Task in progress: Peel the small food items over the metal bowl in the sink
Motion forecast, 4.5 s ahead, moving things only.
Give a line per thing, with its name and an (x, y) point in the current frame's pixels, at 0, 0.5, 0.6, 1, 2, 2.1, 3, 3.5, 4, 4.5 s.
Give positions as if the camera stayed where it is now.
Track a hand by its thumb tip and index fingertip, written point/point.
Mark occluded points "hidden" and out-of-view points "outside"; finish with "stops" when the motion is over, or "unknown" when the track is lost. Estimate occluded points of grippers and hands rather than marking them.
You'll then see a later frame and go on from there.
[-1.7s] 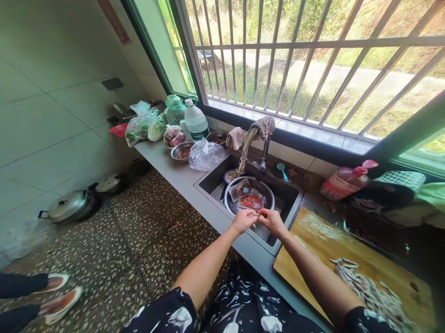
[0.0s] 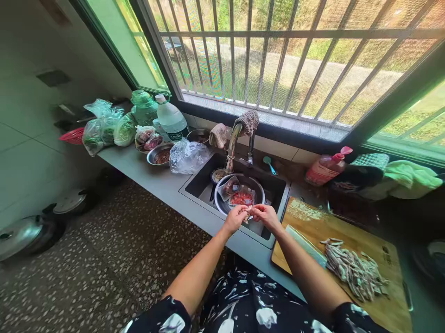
small garlic piece with papery skin: (248, 214) (250, 217) (250, 216) (251, 214) (255, 220) (256, 219) (252, 221) (253, 224) (250, 221) (252, 218)
left hand: (248, 212)/(250, 212) (247, 216)/(251, 214) (249, 216)/(251, 213) (252, 215)/(255, 212) (257, 215)/(257, 218) (257, 214)/(257, 215) (257, 214)/(255, 223) (257, 220)/(256, 225) (252, 218)/(254, 221) (253, 214)/(254, 217)
right hand: (251, 209)/(251, 211) (252, 210)/(252, 214) (252, 210)/(253, 213) (254, 214)/(252, 215) (257, 216)/(258, 217) (257, 212)/(259, 214) (257, 218)/(255, 219) (257, 218)/(258, 220) (256, 215)/(257, 217) (257, 210)/(258, 214)

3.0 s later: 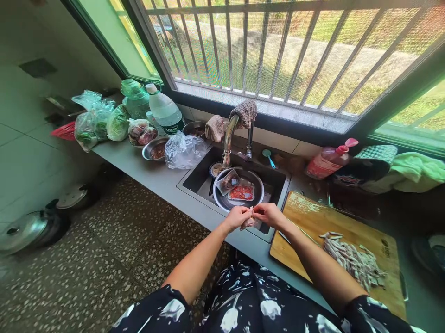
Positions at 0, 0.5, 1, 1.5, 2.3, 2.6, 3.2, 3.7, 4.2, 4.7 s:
small garlic piece with papery skin: (250, 217) (251, 221) (248, 217) (250, 215) (252, 216) (248, 213) (249, 214) (250, 212) (250, 210) (251, 206)
left hand: (255, 211)/(253, 220) (255, 217)/(254, 222) (250, 214)/(252, 217) (251, 210)/(251, 213) (256, 214)/(253, 215) (249, 210)/(247, 211) (249, 213)/(248, 212) (250, 211)/(248, 210) (252, 208)/(249, 209) (252, 206)/(248, 204)

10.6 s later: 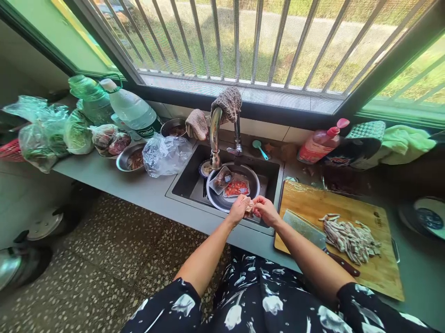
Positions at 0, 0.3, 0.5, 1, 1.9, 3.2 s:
small garlic piece with papery skin: (250, 206) (251, 205) (250, 204) (248, 205) (244, 204) (239, 203)
left hand: (250, 198)/(249, 202) (251, 199)/(249, 203) (252, 200)/(250, 203) (249, 198)/(247, 202) (245, 200)/(243, 203) (240, 203)/(240, 199)
right hand: (253, 205)/(254, 203) (251, 206)/(256, 205) (250, 208)/(255, 205) (250, 205)/(253, 203) (245, 204)/(249, 203) (240, 198)/(240, 200)

